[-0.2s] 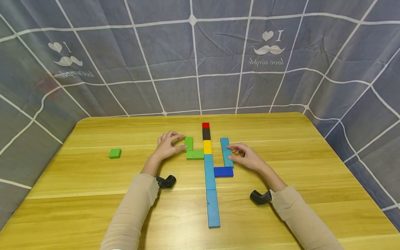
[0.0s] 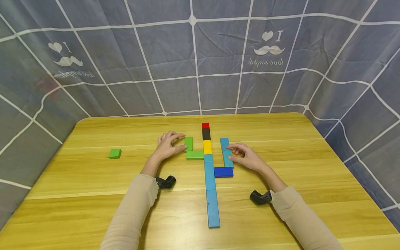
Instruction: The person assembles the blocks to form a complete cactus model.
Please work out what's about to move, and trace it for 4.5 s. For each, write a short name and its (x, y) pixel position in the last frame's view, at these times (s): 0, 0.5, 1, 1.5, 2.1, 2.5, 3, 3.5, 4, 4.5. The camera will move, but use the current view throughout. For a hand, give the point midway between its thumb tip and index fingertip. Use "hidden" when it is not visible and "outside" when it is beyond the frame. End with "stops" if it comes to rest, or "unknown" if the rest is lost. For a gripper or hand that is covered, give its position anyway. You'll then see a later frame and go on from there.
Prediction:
small green square block: (115, 153) (115, 153) (115, 153) (115, 153) (116, 153) (118, 150) (145, 139) (169, 133) (183, 131) (187, 132)
left hand: (183, 141) (160, 138) (122, 144) (110, 152) (109, 153) (111, 150) (139, 139) (165, 133) (179, 131) (184, 131)

